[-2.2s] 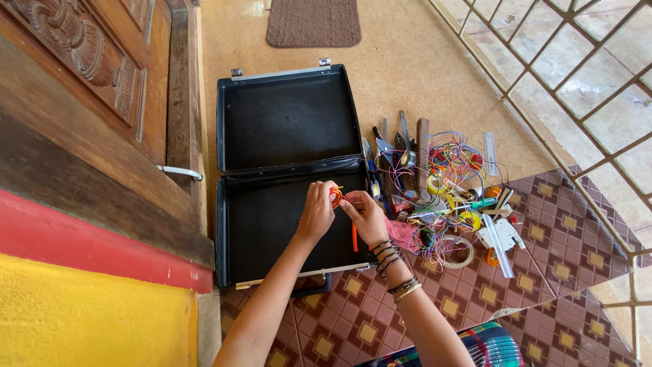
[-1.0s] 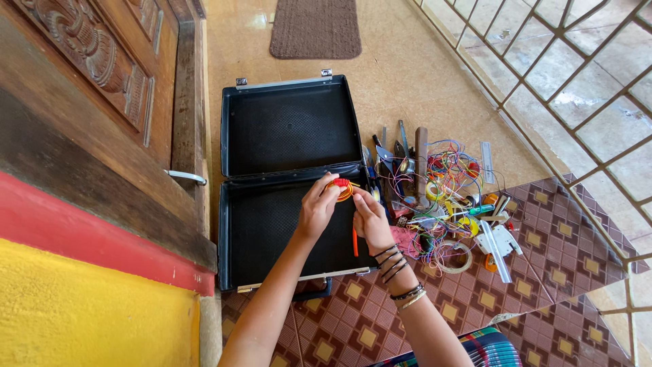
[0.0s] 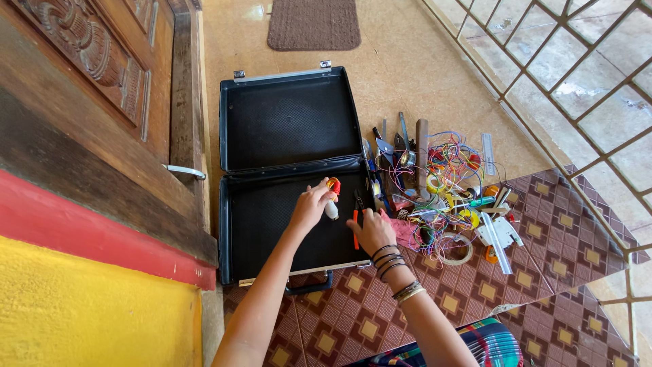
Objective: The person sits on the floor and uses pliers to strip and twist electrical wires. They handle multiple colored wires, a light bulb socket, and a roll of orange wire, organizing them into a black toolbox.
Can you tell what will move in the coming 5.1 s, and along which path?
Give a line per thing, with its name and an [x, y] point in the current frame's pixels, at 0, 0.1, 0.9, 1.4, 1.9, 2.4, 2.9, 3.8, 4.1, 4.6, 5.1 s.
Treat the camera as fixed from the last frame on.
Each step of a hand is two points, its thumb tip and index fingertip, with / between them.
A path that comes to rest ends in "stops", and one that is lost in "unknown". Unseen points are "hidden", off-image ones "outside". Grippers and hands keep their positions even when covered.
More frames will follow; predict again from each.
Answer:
red and yellow wire coil with white connector: [333, 190] [332, 190] [334, 192] [330, 192] [329, 193] [331, 183] [349, 176] [374, 176] [375, 176] [382, 190] [381, 200]
orange-handled pliers: [358, 215] [358, 211] [362, 206] [343, 199] [343, 202] [349, 208] [354, 226] stops
left hand: [335, 191]/[333, 190] [330, 189]/[331, 189] [331, 177]/[328, 194] [327, 178]/[324, 191] [327, 180]/[324, 194] [326, 179]/[329, 185] [344, 179]/[349, 179] [371, 184]/[372, 178] [364, 186]/[373, 174] [386, 207]/[368, 174] [390, 209]/[387, 190]
right hand: [347, 221]/[367, 218] [341, 231]/[368, 225] [358, 219]/[365, 216] [342, 211]/[352, 208] [345, 212]/[352, 207] [349, 216]/[356, 202] [364, 196]/[376, 176] [382, 183]/[391, 174] [378, 199]/[380, 175] [393, 196]/[388, 183] [389, 208]/[384, 191]

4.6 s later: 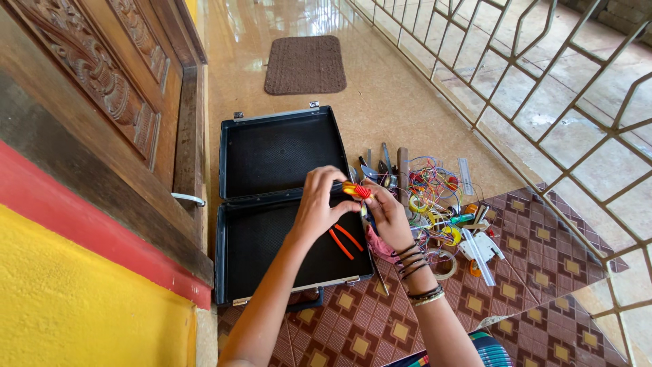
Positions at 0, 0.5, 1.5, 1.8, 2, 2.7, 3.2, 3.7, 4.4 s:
red and yellow wire coil with white connector: [357, 192] [356, 200] [351, 194] [350, 193] [350, 190] [353, 183] [355, 180] [359, 185] [350, 174]
left hand: [360, 205]/[342, 177] [364, 207]/[360, 190] [363, 197]/[351, 184] [337, 182]/[345, 183] [341, 173]/[344, 181] [348, 167]/[349, 161] [361, 182]/[358, 173] [358, 183]/[354, 170] [345, 178]/[348, 168]
right hand: [367, 197]/[363, 187] [364, 208]/[359, 193] [359, 196]/[355, 186] [355, 194]/[362, 181] [354, 193]/[359, 183] [363, 185]/[356, 178] [368, 185]/[360, 177] [366, 194]/[377, 182] [355, 197]/[353, 193]

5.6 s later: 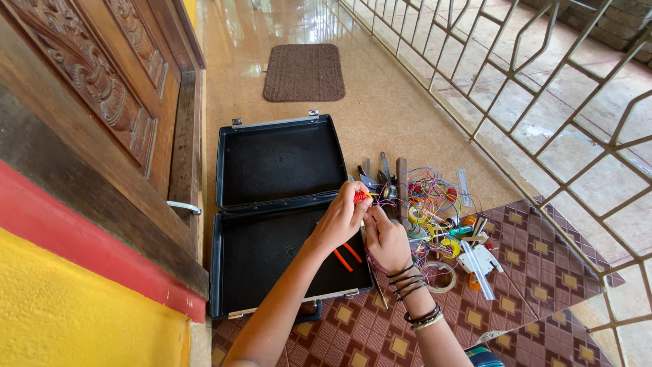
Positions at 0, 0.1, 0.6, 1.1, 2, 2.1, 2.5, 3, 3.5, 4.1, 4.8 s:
red and yellow wire coil with white connector: [363, 198] [362, 197] [363, 194] [365, 200] [360, 204] [360, 204] [364, 201] [375, 188] [367, 191] [362, 194] [363, 213]
left hand: [368, 199]/[362, 190] [365, 199]/[361, 190] [362, 188]/[361, 185] [357, 183]/[366, 187] [328, 166]/[352, 192] [330, 165]/[353, 193] [350, 160]/[359, 189] [379, 188]/[375, 180] [371, 189]/[367, 185] [359, 199]/[360, 183] [360, 211]/[369, 199]
right hand: [366, 218]/[367, 217] [366, 218]/[367, 216] [369, 210]/[369, 215] [375, 197]/[375, 199] [366, 200]/[366, 199] [366, 199]/[366, 199] [373, 198]/[370, 201] [382, 195]/[379, 193] [369, 207]/[379, 197] [373, 205]/[375, 183] [377, 208]/[375, 201]

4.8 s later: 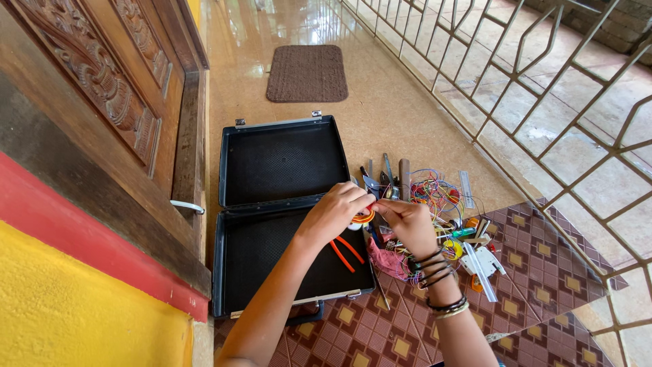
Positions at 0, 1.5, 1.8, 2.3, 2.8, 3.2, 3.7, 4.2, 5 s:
red and yellow wire coil with white connector: [364, 214] [366, 203] [363, 198] [361, 197] [359, 204] [358, 203] [355, 203] [352, 201] [348, 187]
left hand: [361, 211]/[370, 199] [360, 198]/[364, 188] [353, 200]/[358, 184] [356, 205]/[352, 191] [354, 197]/[348, 201] [355, 202]/[349, 204] [355, 201]/[351, 202] [349, 201]/[343, 203] [353, 189]/[347, 181]
right hand: [379, 209]/[377, 202] [381, 197]/[378, 197] [363, 211]/[373, 207] [365, 217]/[364, 206] [359, 223]/[357, 208] [361, 214]/[359, 209] [358, 211]/[361, 209] [356, 213]/[355, 207] [357, 194]/[353, 195]

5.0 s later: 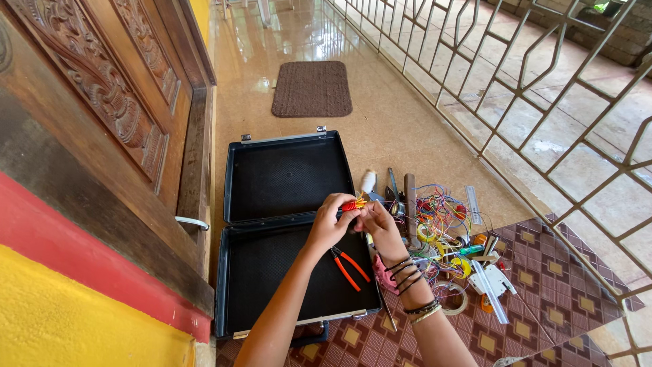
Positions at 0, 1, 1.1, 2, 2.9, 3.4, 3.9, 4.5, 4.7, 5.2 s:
red and yellow wire coil with white connector: [354, 206] [368, 221] [370, 223] [376, 226] [370, 214] [370, 216] [369, 214] [373, 226] [375, 226] [382, 222]
left hand: [358, 209]/[352, 199] [365, 222]/[367, 213] [364, 222]/[369, 213] [376, 222]/[378, 214] [364, 212]/[366, 205] [367, 212]/[363, 215] [369, 210]/[362, 211] [375, 228]/[372, 218] [377, 229]/[374, 218] [383, 229]/[383, 211]
right hand: [363, 213]/[359, 214] [380, 210]/[379, 209] [385, 209]/[386, 209] [382, 212]/[375, 216] [371, 228]/[385, 211] [373, 227]/[377, 223] [371, 231]/[371, 220] [377, 233]/[382, 229] [379, 232]/[383, 226] [387, 227]/[387, 225]

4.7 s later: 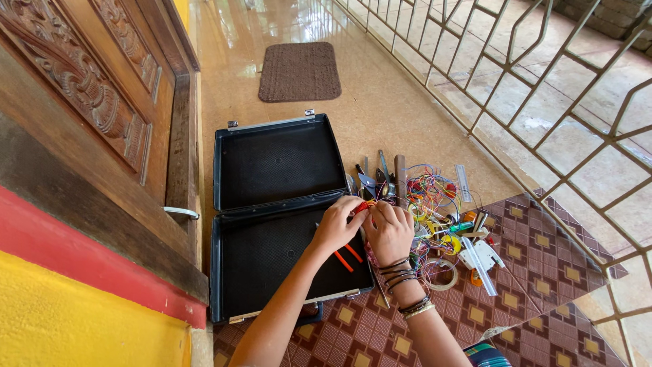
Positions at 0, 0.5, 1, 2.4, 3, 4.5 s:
red and yellow wire coil with white connector: [364, 207] [370, 203] [370, 205] [374, 231] [379, 232] [373, 208]
left hand: [366, 210]/[363, 200] [372, 209]/[372, 192] [364, 202]/[368, 198] [377, 210]/[375, 204] [382, 228]/[382, 204] [364, 209]/[367, 200]
right hand: [368, 213]/[372, 207] [376, 208]/[376, 206] [378, 209]/[375, 211] [383, 214]/[383, 209] [384, 210]/[380, 214] [371, 217]/[375, 204]

